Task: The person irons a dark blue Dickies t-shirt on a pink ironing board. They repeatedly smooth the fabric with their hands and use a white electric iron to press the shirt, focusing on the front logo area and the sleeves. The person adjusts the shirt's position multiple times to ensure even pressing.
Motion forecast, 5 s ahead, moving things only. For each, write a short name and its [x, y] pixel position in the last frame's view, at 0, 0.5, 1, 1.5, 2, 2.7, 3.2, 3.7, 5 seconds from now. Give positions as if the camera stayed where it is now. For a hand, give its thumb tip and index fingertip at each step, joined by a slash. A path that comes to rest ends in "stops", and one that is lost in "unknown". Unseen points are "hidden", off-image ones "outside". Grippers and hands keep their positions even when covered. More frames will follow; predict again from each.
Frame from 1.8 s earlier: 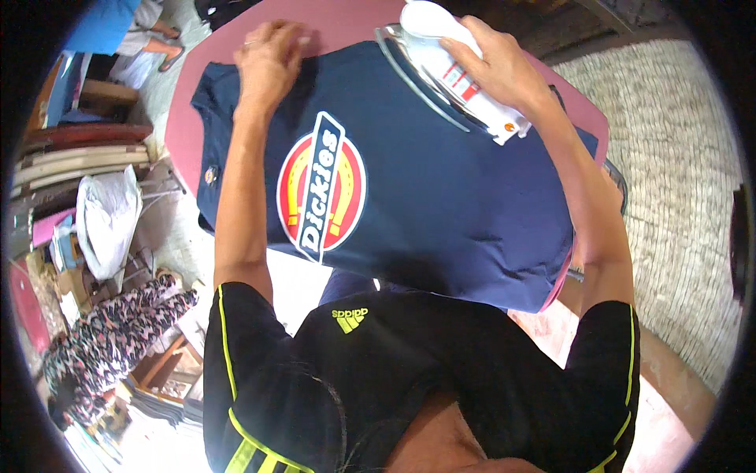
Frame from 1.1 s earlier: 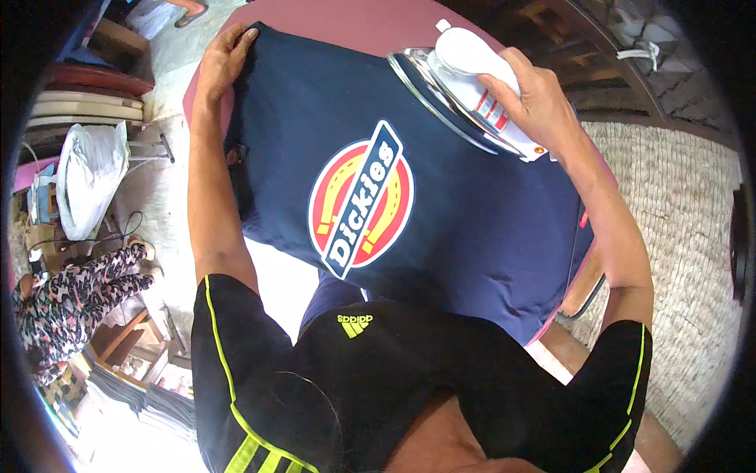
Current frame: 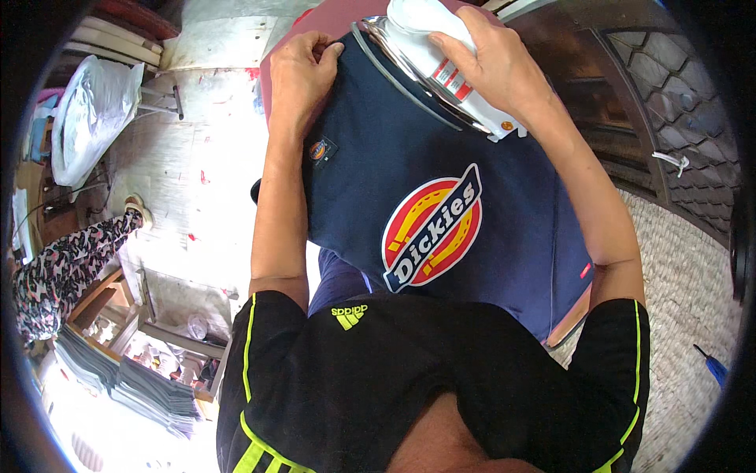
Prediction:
white electric iron: [437, 69] [411, 56] [452, 100] [451, 88] [474, 89] [579, 244] [548, 195] [595, 258] [446, 80]
dark blue sleeveless Dickies shirt: [449, 219] [445, 210] [460, 223] [453, 223] [462, 232] [473, 236] [473, 235] [478, 239] [456, 230]
left hand: [341, 44]/[329, 40] [338, 48]/[333, 47] [343, 38]/[330, 37] [337, 35]/[325, 43] [364, 22]/[339, 22] [378, 22]/[352, 14] [370, 19]/[350, 14] [368, 17]/[345, 13] [348, 39]/[339, 33]
right hand: [435, 36]/[463, 33] [407, 22]/[440, 18] [452, 84]/[461, 63] [451, 59]/[476, 47] [469, 59]/[486, 49] [603, 239]/[604, 230] [559, 188]/[571, 182] [618, 248]/[618, 245] [440, 34]/[465, 28]

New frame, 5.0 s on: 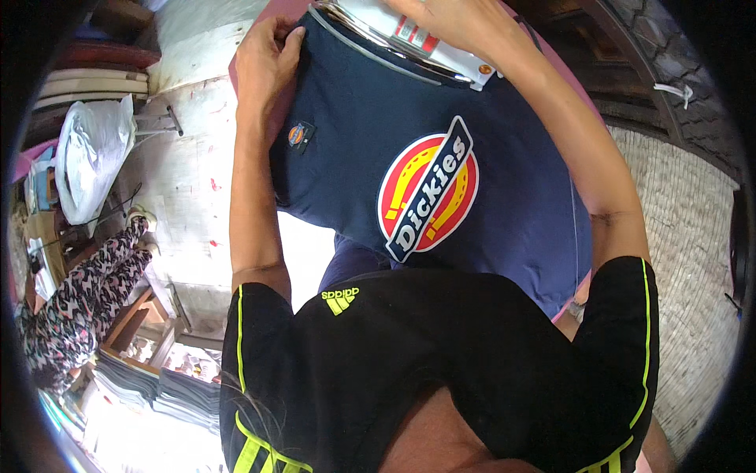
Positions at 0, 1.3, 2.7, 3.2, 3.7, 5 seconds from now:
white electric iron: [404, 38] [381, 53] [367, 39] [424, 13] [654, 223] [602, 265]
dark blue sleeveless Dickies shirt: [449, 187] [440, 190] [460, 170] [465, 175] [447, 170] [447, 170]
left hand: [303, 25]/[294, 22] [291, 83]/[272, 81] [265, 149]/[271, 164] [273, 144]/[258, 136] [560, 244]/[578, 200] [437, 301]/[436, 293]
right hand: outside [361, 19]/outside [375, 22]/outside outside [696, 212]/[693, 203] [627, 263]/[617, 264]

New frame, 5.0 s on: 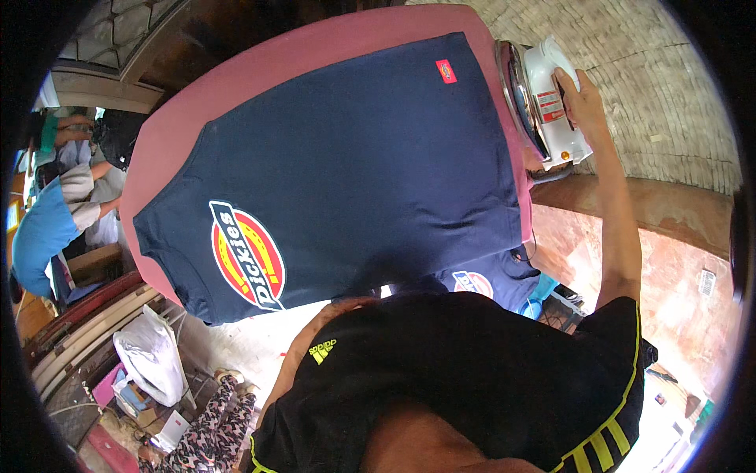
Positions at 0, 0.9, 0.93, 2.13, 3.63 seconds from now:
white electric iron: [541, 104] [416, 165] [400, 157] [421, 93] [558, 141]
left hand: [364, 306]/[371, 297] [343, 283]/[362, 290] [341, 286]/[361, 291] [384, 142]/[359, 100] [398, 299]/[402, 286]
right hand: [558, 71]/[559, 84] [426, 133]/[447, 116] [403, 132]/[425, 115] [425, 57]/[456, 50] [567, 109]/[572, 111]

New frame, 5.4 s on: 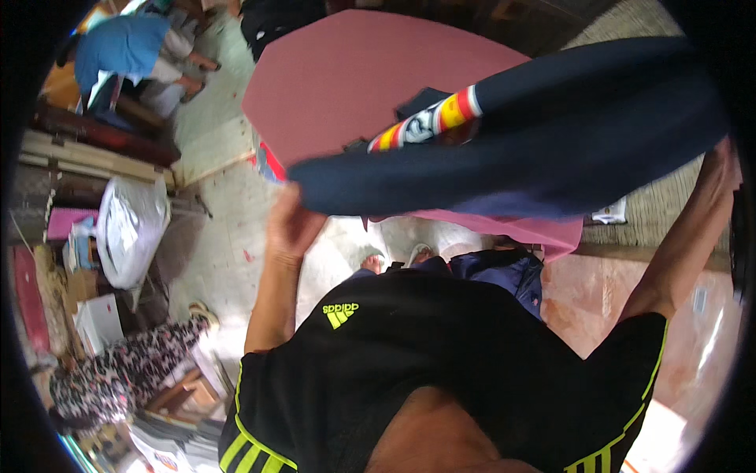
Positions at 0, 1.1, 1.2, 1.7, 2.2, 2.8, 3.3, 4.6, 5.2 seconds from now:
dark blue sleeveless Dickies shirt: [508, 148] [504, 62] [485, 125] [416, 182] [433, 178] [436, 179] [426, 168] [452, 196] [436, 202]

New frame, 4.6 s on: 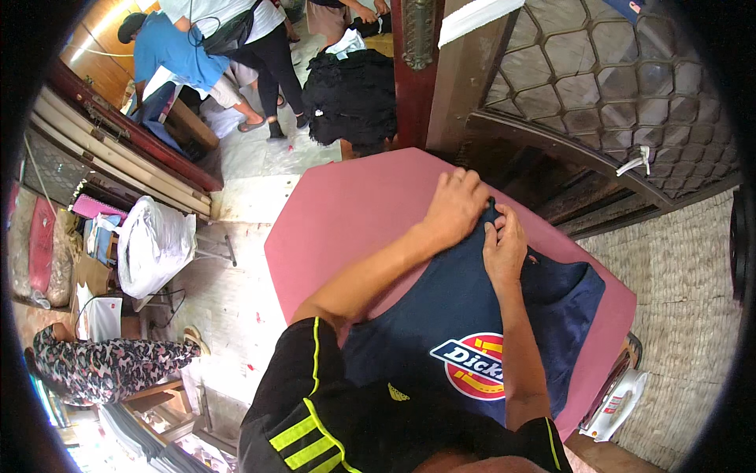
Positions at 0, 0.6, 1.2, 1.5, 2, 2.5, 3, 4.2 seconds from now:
left hand: [484, 212]/[481, 201] [514, 276]/[531, 243] [584, 265]/[592, 256] [585, 265]/[590, 261] [603, 283]/[600, 270] [603, 282]/[603, 272] [477, 197]/[484, 181] [360, 322]/[351, 321]
right hand: [491, 227]/[498, 206] [580, 287]/[582, 269] [596, 280]/[600, 274] [595, 276]/[602, 274] [560, 402]/[564, 399] [562, 399]/[570, 396] [561, 291]/[563, 284] [459, 212]/[468, 188]

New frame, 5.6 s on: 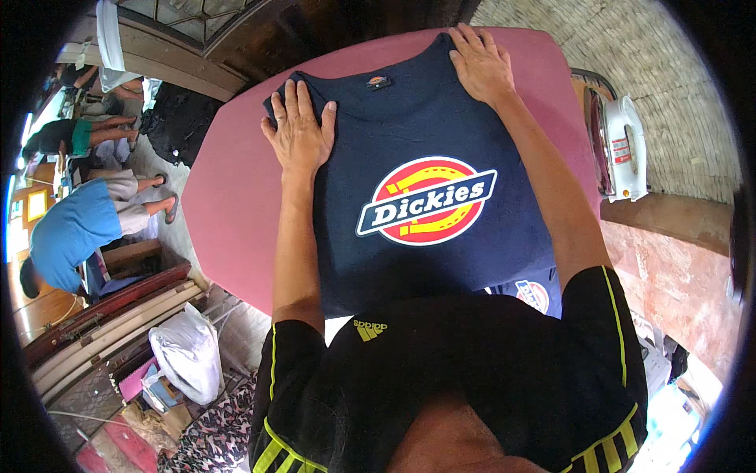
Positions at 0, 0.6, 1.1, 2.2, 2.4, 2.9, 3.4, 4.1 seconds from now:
dark blue sleeveless Dickies shirt: [423, 195] [423, 195] [423, 195] [411, 203] [407, 209] [393, 209] [386, 218] [407, 216]
left hand: [331, 103]/[299, 81] [499, 117]/[486, 78] [471, 76]/[457, 45] [440, 44]/[452, 41] [416, 52]/[431, 51] [396, 76]/[407, 68] [364, 98]/[362, 90] [352, 117]/[368, 98]
right hand: [452, 52]/[452, 28] [513, 198]/[518, 167] [534, 224]/[552, 192] [541, 206]/[537, 189] [540, 212]/[537, 195] [530, 217]/[532, 207] [515, 238]/[517, 230] [536, 212]/[538, 198]

